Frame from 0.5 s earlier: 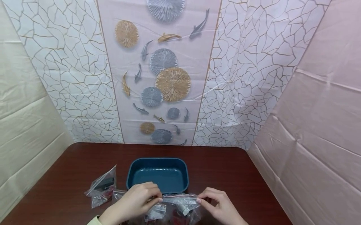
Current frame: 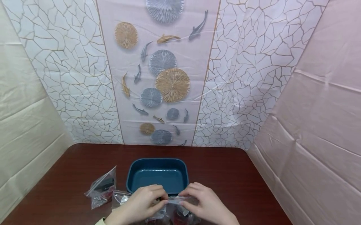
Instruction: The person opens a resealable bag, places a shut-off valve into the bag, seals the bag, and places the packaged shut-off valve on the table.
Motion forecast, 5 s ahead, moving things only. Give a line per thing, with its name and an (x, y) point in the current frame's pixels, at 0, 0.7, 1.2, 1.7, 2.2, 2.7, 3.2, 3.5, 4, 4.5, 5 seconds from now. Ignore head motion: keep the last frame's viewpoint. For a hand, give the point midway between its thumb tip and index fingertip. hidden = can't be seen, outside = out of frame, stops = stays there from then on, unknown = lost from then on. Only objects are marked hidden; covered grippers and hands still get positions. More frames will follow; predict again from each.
clear resealable bag containing a shut-off valve: (180, 212) (168, 215) (168, 215) (168, 215) (171, 212) (177, 210) stops
left hand: (171, 201) (172, 203) (171, 205) (170, 206) stops
right hand: (184, 199) (172, 204) (171, 204) (173, 205) (179, 204) (186, 201) (191, 200) (194, 200) (197, 201) (200, 202) (203, 203)

